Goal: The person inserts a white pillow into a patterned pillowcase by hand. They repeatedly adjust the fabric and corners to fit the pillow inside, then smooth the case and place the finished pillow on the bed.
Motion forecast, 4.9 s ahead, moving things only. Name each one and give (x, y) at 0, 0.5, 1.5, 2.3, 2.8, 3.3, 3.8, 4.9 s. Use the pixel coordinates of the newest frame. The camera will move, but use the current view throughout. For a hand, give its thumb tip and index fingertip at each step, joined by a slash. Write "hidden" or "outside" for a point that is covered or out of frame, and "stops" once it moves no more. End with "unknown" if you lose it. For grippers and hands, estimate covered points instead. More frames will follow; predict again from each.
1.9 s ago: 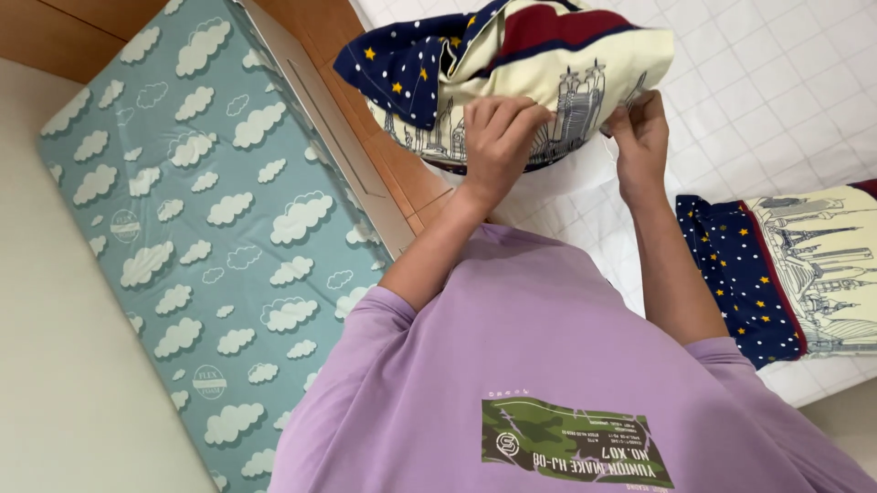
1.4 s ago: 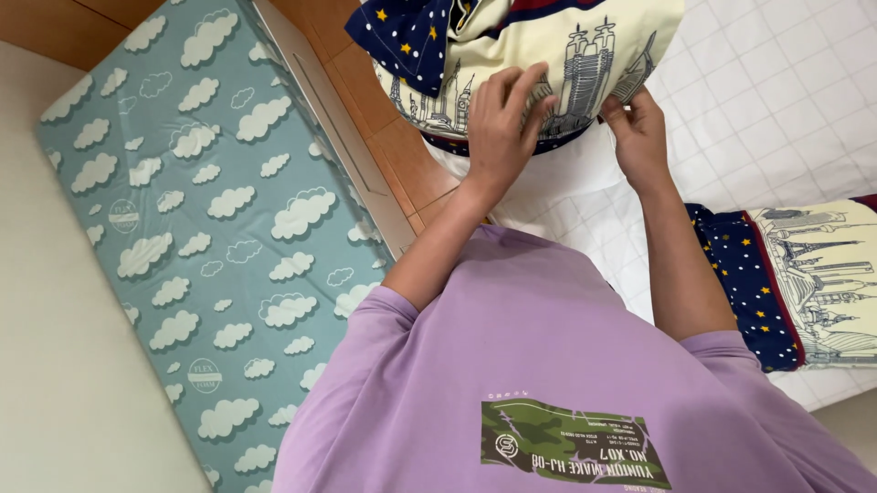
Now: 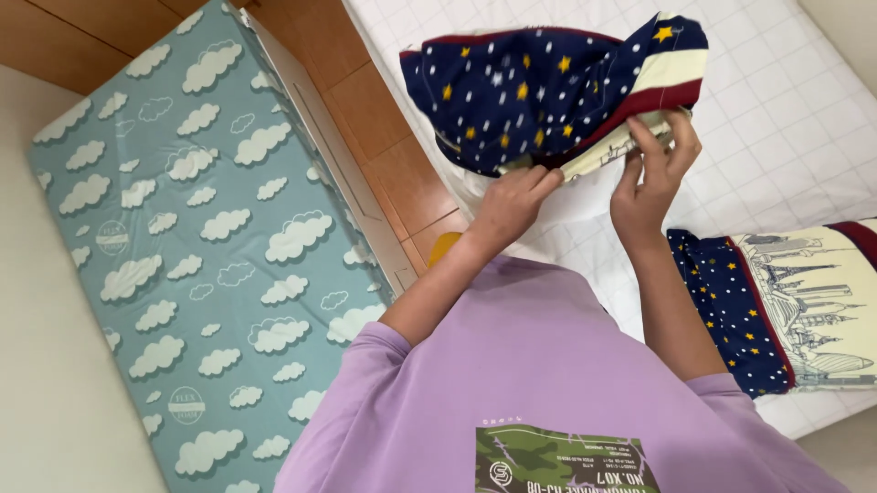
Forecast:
star and skyline patterned pillowcase: (548, 99) (520, 111) (442, 162) (479, 147) (467, 141) (481, 143) (461, 143) (503, 134)
white pillow: (565, 199) (548, 200) (526, 224) (536, 225) (535, 219) (464, 219) (457, 212) (534, 212)
left hand: (542, 183)/(557, 177) (534, 163)/(517, 134) (513, 179)/(475, 142) (513, 183)/(494, 166) (515, 172)/(513, 166) (542, 201)/(543, 195) (516, 189)/(524, 172) (499, 167)/(467, 131)
right hand: (637, 152)/(638, 122) (665, 109)/(648, 105) (520, 149)/(520, 124) (569, 125)/(558, 118) (576, 115)/(573, 121) (589, 113)/(580, 113) (568, 143)/(566, 124) (610, 121)/(593, 108)

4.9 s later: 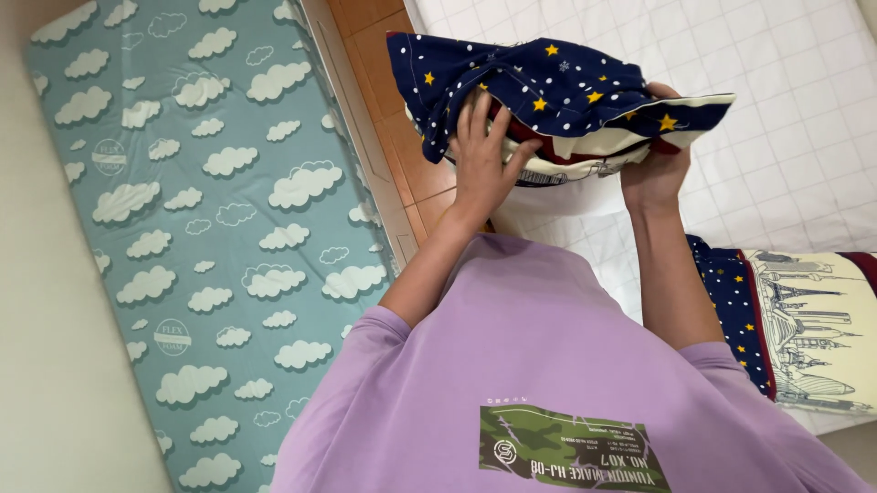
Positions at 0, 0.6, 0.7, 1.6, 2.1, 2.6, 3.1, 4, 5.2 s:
star and skyline patterned pillowcase: (548, 110) (622, 123) (645, 131) (703, 154) (715, 146) (691, 151) (715, 186) (675, 195) (676, 164)
white pillow: (565, 199) (581, 218) (595, 225) (639, 251) (616, 236) (595, 240) (644, 272) (610, 261) (606, 244)
left hand: (537, 145)/(510, 100) (531, 117)/(506, 72) (513, 98)/(468, 52) (572, 98)/(571, 88) (616, 119)/(595, 97) (550, 97)/(547, 112) (584, 130)/(578, 126) (562, 109)/(579, 120) (553, 93)/(541, 96)
right hand: (667, 115)/(650, 97) (720, 134)/(747, 113) (743, 135)/(765, 112) (550, 196)/(551, 194) (681, 119)/(698, 106) (644, 108)/(679, 97) (560, 196)/(568, 198) (641, 106)/(643, 96) (615, 96)/(611, 84)

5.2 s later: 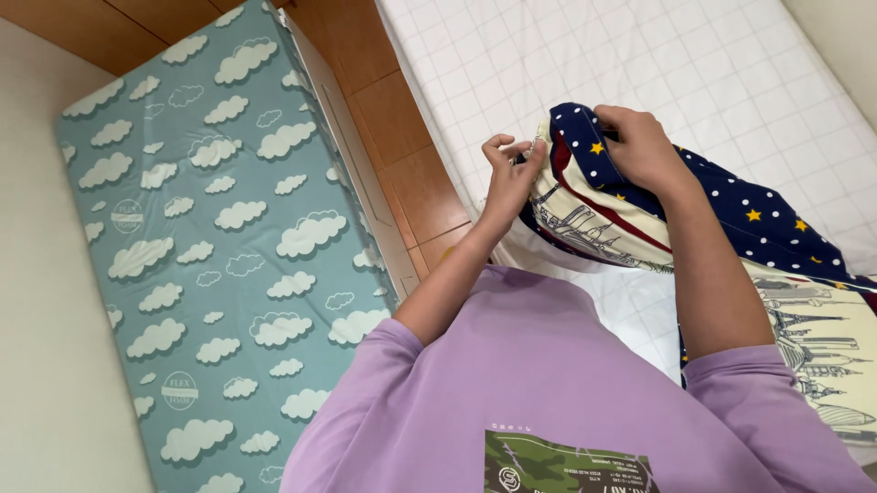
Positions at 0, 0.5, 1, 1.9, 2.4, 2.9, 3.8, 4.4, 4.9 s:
star and skyline patterned pillowcase: (658, 199) (657, 199) (655, 201) (669, 186) (673, 192) (667, 213) (642, 220) (646, 194) (645, 195)
white pillow: (603, 277) (606, 283) (606, 284) (577, 266) (638, 284) (612, 283) (609, 296) (600, 273) (594, 274)
left hand: (537, 143)/(527, 147) (558, 171)/(544, 185) (560, 151)/(543, 158) (528, 132)/(541, 148) (565, 173)/(539, 146) (549, 176)/(545, 189) (531, 166)/(540, 163) (521, 155)/(516, 134) (539, 161)/(525, 172)
right hand: (594, 142)/(589, 132) (607, 117)/(601, 111) (571, 139)/(561, 121) (584, 174)/(603, 172) (552, 218)/(559, 212) (603, 139)/(589, 125) (567, 151)/(584, 147) (566, 149)/(570, 136) (567, 144)/(581, 139)

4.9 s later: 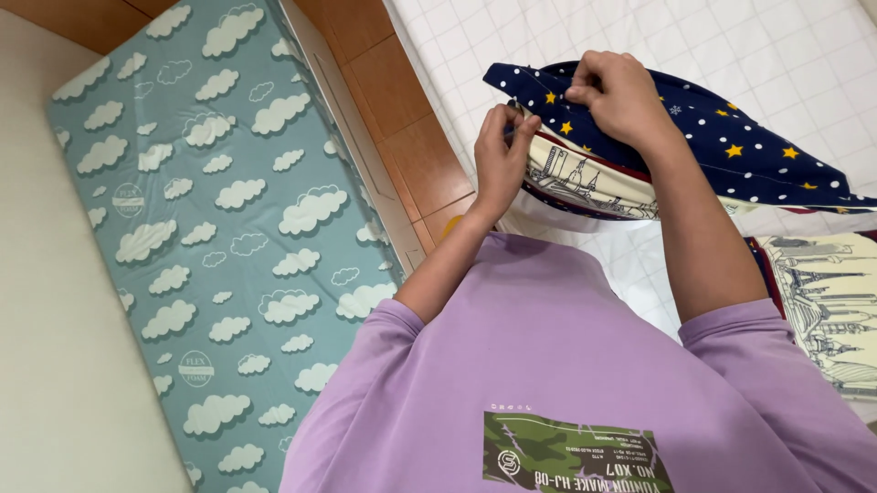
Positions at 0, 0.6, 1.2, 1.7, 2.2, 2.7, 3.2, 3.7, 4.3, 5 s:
star and skyline patterned pillowcase: (651, 148) (641, 134) (639, 135) (642, 142) (638, 171) (621, 169) (565, 160) (507, 162) (489, 136) (525, 112)
white pillow: (596, 236) (590, 231) (592, 231) (588, 233) (630, 256) (606, 250) (584, 245) (570, 237) (544, 217) (560, 206)
left hand: (536, 116)/(522, 129) (523, 110)/(512, 119) (514, 128)/(513, 122) (532, 127)/(509, 109) (629, 205)/(621, 136) (574, 183)/(585, 160) (593, 205)/(585, 143) (569, 196)/(583, 178) (558, 141)/(542, 102) (547, 135)/(548, 121)
right hand: (567, 95)/(581, 89) (552, 78)/(561, 73) (546, 76)/(550, 71) (564, 55)/(572, 53) (651, 103)/(661, 84) (618, 119)/(634, 111) (632, 143)/(623, 144) (592, 128)/(603, 135) (581, 147)/(601, 120) (603, 131)/(651, 106)

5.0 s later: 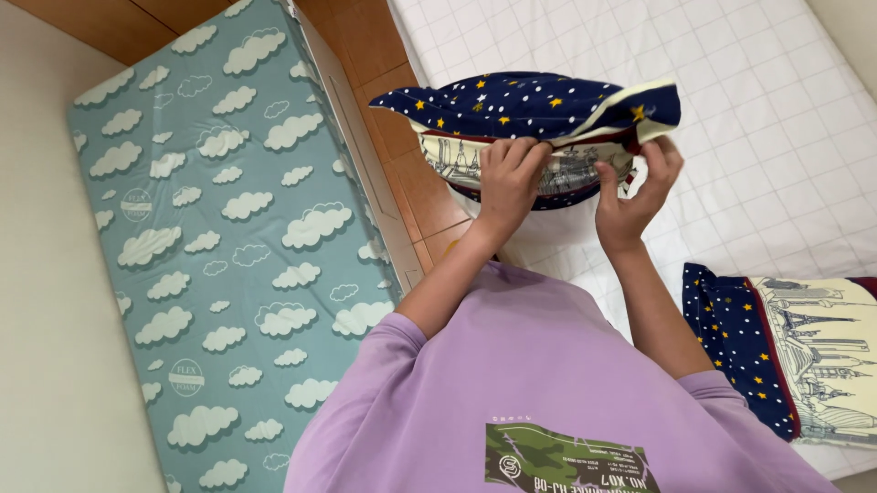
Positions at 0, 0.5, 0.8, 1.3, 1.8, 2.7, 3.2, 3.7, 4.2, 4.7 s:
star and skyline patterned pillowcase: (528, 137) (533, 136) (540, 123) (547, 124) (521, 134) (495, 149) (494, 149) (474, 167) stops
white pillow: (555, 226) (559, 225) (563, 214) (575, 216) (574, 219) (558, 225) (560, 227) (556, 233) stops
left hand: (547, 160)/(548, 147) (573, 183)/(572, 161) (576, 160)/(575, 126) (556, 151)/(560, 134) (567, 166)/(562, 149) (573, 184)/(571, 174) (569, 183)/(568, 172) (565, 169)/(560, 149) (567, 182)/(551, 158) (567, 182)/(549, 159)
right hand: (597, 159)/(641, 139) (604, 185)/(601, 183) (595, 177)/(600, 176) (677, 119)/(671, 110) (618, 120)/(617, 118) (568, 150)/(574, 140) (574, 149)/(573, 144) (562, 160)/(561, 150) (572, 185)/(572, 171) (572, 186)/(571, 176)

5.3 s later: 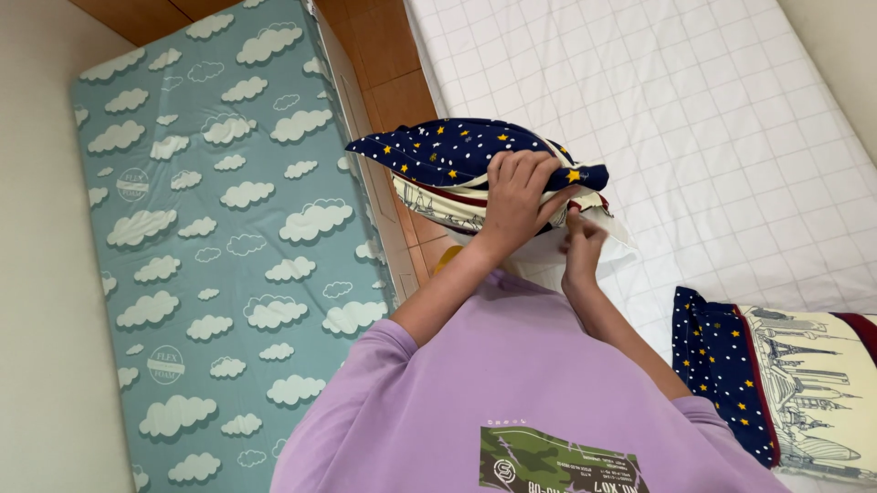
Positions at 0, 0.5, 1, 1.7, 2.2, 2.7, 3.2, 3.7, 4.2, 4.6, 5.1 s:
star and skyline patterned pillowcase: (480, 173) (476, 167) (481, 188) (502, 227) (500, 220) (511, 201) (535, 188) (576, 144) (585, 152) (545, 143) (525, 166)
white pillow: (551, 246) (589, 238) (624, 227) (644, 246) (639, 232) (618, 225) (624, 224) (611, 229) (633, 222) (572, 268) (555, 296)
left hand: (574, 190)/(558, 161) (572, 179)/(558, 154) (445, 100)/(444, 105) (461, 198)/(427, 185) (476, 205)/(448, 185) (485, 167)/(480, 169) (532, 161)/(513, 143) (509, 216)/(480, 185) (541, 203)/(506, 178) (534, 163)/(517, 152) (489, 141)/(485, 128)
right hand: (577, 211)/(583, 219) (558, 214)/(551, 205) (564, 221)/(563, 199) (551, 238)/(547, 239) (565, 197)/(548, 195) (558, 213)/(569, 203) (538, 251)/(533, 242) (639, 180)/(621, 166) (555, 232)/(549, 220) (595, 197)/(579, 183) (577, 238)/(562, 231)

